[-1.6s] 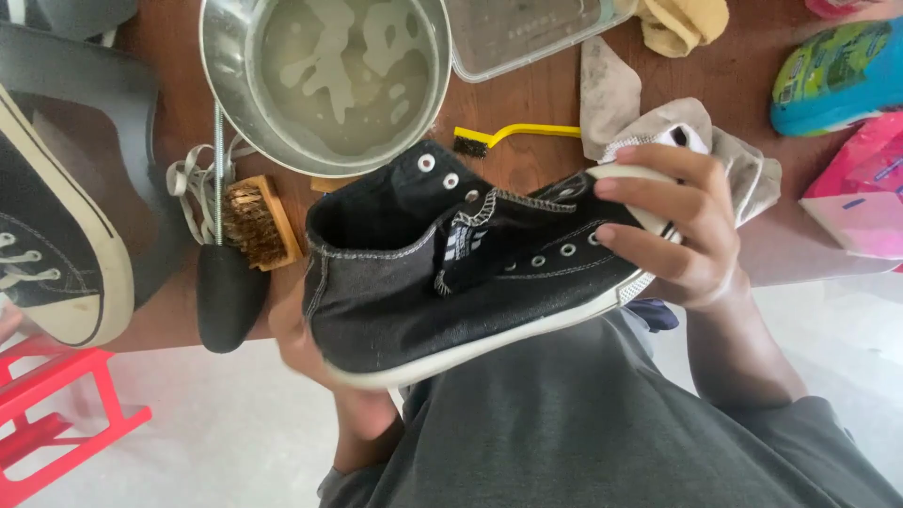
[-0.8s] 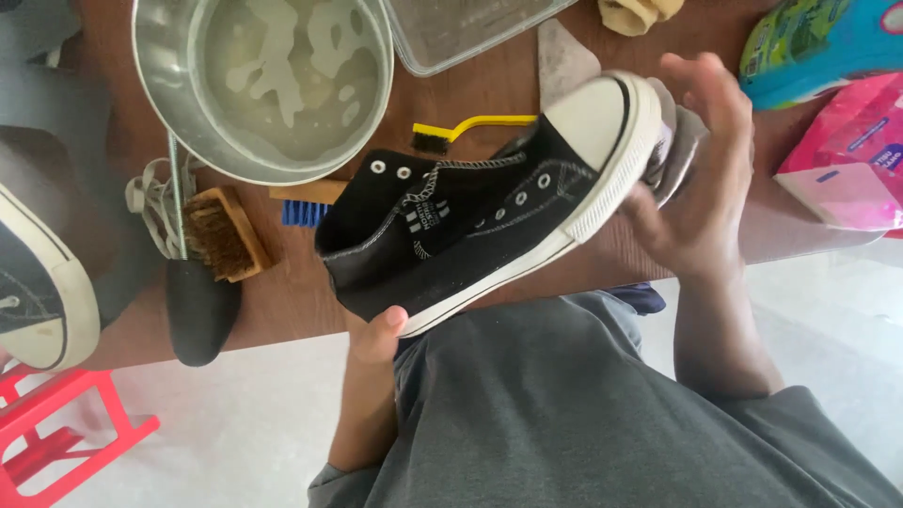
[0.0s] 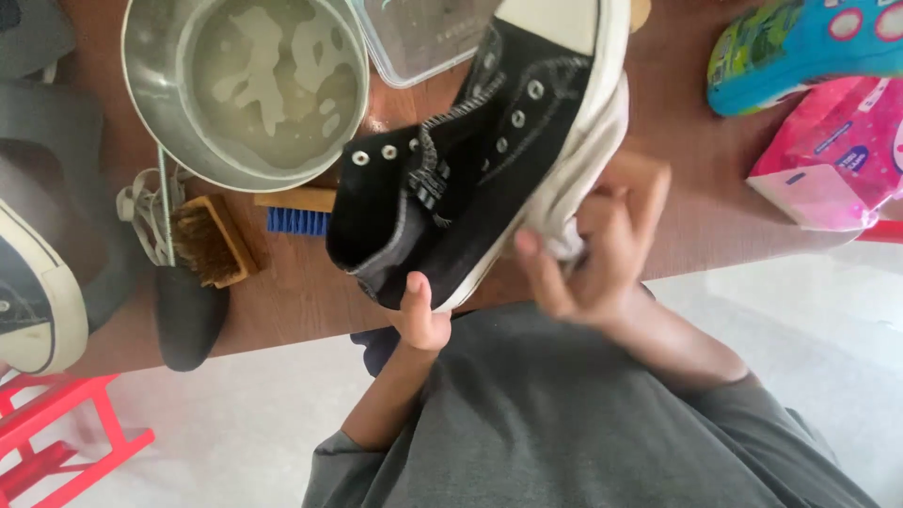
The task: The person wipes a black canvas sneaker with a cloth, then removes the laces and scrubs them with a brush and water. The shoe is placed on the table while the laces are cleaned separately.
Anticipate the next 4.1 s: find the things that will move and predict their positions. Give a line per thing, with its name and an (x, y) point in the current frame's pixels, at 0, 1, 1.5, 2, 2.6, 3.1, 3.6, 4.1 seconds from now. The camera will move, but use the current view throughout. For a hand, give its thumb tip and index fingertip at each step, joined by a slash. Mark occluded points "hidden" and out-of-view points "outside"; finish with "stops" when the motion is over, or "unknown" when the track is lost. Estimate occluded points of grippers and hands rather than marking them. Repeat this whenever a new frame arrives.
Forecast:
black high-top canvas sneaker without laces: (480, 162) (447, 149) (442, 132) (432, 140) (354, 144) (447, 202) (440, 240) (431, 247)
light grey cloth: (581, 176) (512, 256) (471, 235) (602, 188) (447, 278) (545, 237) (557, 203) (546, 199)
left hand: (419, 280)/(417, 279) (420, 276)/(406, 290) (415, 288)/(392, 288) (418, 272)/(376, 289) (327, 288)/(334, 234) (408, 323)/(411, 289) (343, 322)/(346, 282) (325, 297)/(315, 243)
right hand: (512, 258)/(558, 238) (516, 292)/(512, 278) (459, 267)/(505, 252) (613, 188)/(641, 156) (442, 338)/(486, 317) (542, 262)/(605, 145) (601, 126)/(583, 103) (583, 112)/(546, 112)

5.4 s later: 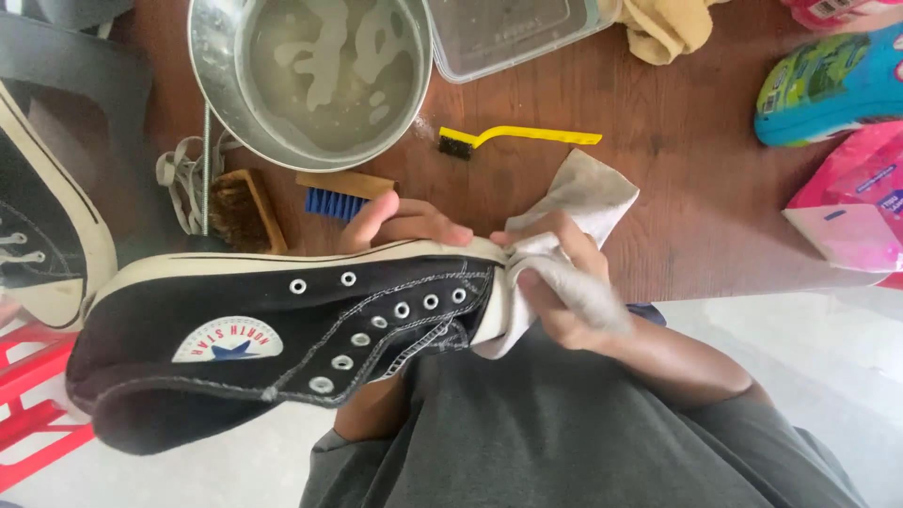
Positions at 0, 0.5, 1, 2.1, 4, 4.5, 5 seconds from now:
black high-top canvas sneaker without laces: (289, 332) (292, 263) (337, 269) (340, 230) (273, 223) (269, 220) (258, 238)
light grey cloth: (562, 247) (548, 272) (524, 270) (521, 227) (553, 268) (512, 245) (519, 248)
left hand: (426, 287)/(386, 193) (359, 322)/(336, 209) (328, 225)/(378, 227) (389, 281)/(403, 201) (276, 244)/(325, 181) (297, 245)/(337, 178) (360, 240)/(375, 231)
right hand: (526, 265)/(509, 245) (498, 343)/(473, 311) (436, 311)/(443, 292) (439, 306)/(434, 276) (692, 391)/(604, 337) (480, 382)/(495, 340) (484, 353)/(475, 336)

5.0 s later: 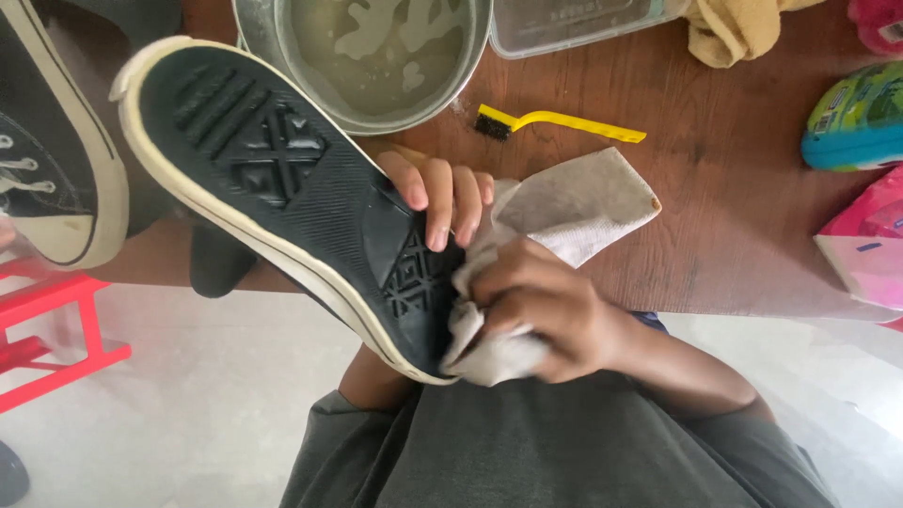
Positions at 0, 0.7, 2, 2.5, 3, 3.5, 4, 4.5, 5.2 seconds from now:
black high-top canvas sneaker without laces: (296, 205) (413, 187) (590, 210) (537, 212) (538, 212) (536, 212) (536, 201) (582, 190) (567, 219)
light grey cloth: (543, 247) (584, 239) (754, 122) stops
left hand: (398, 219)/(416, 212) (472, 204)/(518, 229) (412, 222)/(488, 227) (453, 225)/(436, 192) (465, 248)/(423, 178) (441, 248)/(424, 182) (450, 235)/(423, 175) (463, 250)/(448, 192) (505, 265)/(468, 191)
right hand: (508, 350)/(497, 331) (606, 259)/(623, 213) (688, 205)/(703, 129) (656, 212)/(692, 158) (649, 224)/(678, 175) (646, 220)/(670, 180) (647, 211)/(673, 170) (676, 254)/(721, 175) (637, 247)/(661, 200)

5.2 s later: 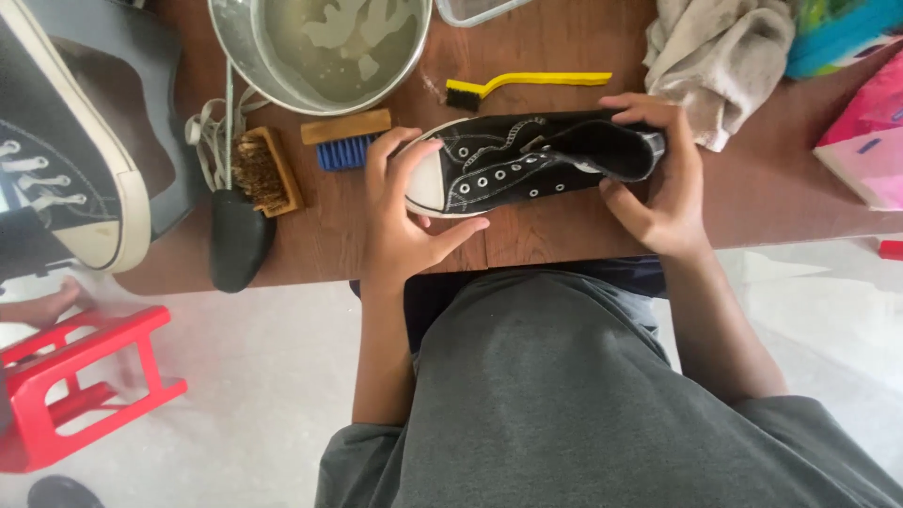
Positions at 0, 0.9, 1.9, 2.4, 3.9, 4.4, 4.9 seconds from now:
black high-top canvas sneaker without laces: (536, 159) (534, 178) (540, 174) (537, 164) (527, 152) (520, 124) (448, 140)
left hand: (487, 217)/(437, 146) (487, 211)/(448, 160) (484, 161)/(477, 169) (541, 206)/(530, 163) (557, 165)/(525, 154) (499, 139)/(484, 147) (444, 209)/(438, 190)
right hand: (611, 177)/(622, 123) (586, 159)/(576, 161) (577, 148)/(564, 106) (582, 154)/(566, 60) (607, 127)/(595, 119) (618, 137)/(633, 88) (537, 199)/(513, 120)

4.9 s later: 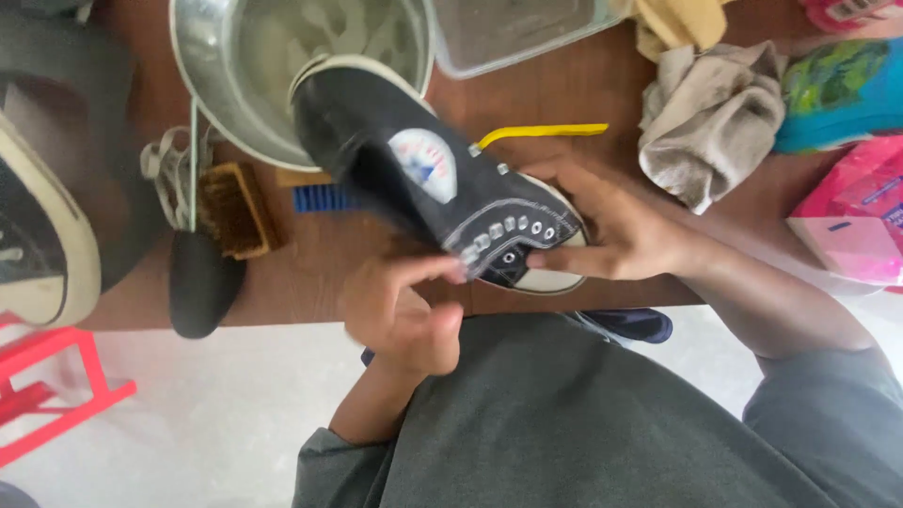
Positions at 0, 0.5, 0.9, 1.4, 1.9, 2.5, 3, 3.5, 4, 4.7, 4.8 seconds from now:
black high-top canvas sneaker without laces: (437, 176) (420, 265) (473, 257) (470, 261) outside outside outside outside hidden hidden hidden
black shoe tree with metal spring: (198, 240) (198, 240) (198, 240) (198, 240) (198, 240) (198, 240) (188, 238) (179, 237) (169, 236) (210, 255) (204, 281)
wooden brush with brown bristles: (237, 210) (237, 210) (237, 210) (237, 210) (237, 210) (237, 210) (237, 210) (237, 210) (237, 210) (261, 211) (254, 215)
left hand: (449, 311)/(437, 270) (421, 331)/(329, 223) (383, 296)/(298, 217) (320, 280)/(278, 229) (59, 64)/outside outside outside unknown
right hand: (536, 271)/(514, 184) (511, 319)/(476, 229) (580, 288)/(556, 210) (617, 257)/(601, 158) outside outside outside unknown

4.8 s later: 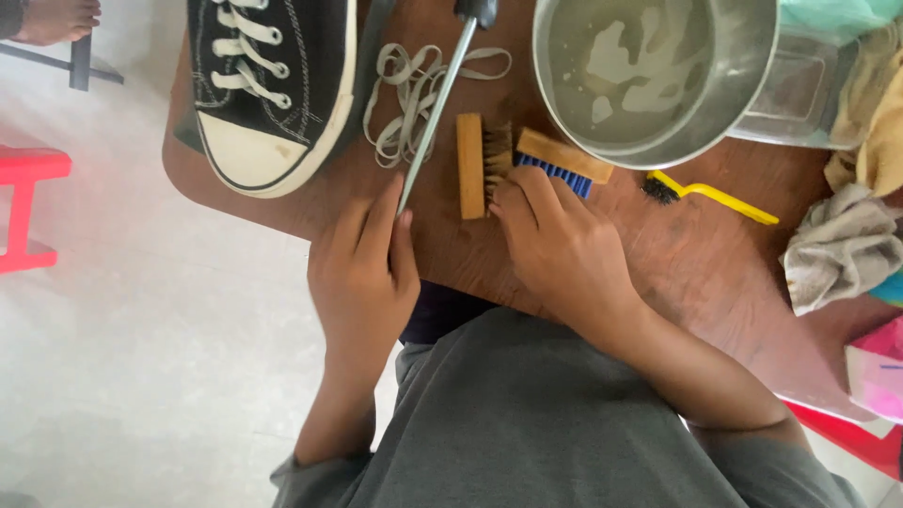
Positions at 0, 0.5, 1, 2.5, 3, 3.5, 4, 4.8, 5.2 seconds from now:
black shoe tree with metal spring: (401, 209) (374, 248) (368, 250) (435, 180) stops
wooden brush with brown bristles: (483, 167) (473, 179) (465, 189) stops
white shoelace: (412, 99) (412, 99) (414, 134) (704, 305) (705, 278) (736, 273) (694, 257) (717, 260) (764, 271)
left hand: (404, 210)/(403, 176) (373, 253)/(369, 230) (369, 253)/(366, 232) (663, 296)/(674, 289) (559, 259)/(547, 244) (494, 224)/(502, 224) (580, 212)/(542, 247) (650, 241)/(656, 234) (677, 245)/(635, 270)
right hand: (496, 196)/(509, 203) (401, 171)/(385, 72) (426, 158)/(437, 143) (736, 325)/(738, 302) (887, 306)/(863, 316) outside (798, 298)/(800, 280) (793, 283)/(794, 271) (865, 303)/(818, 309)

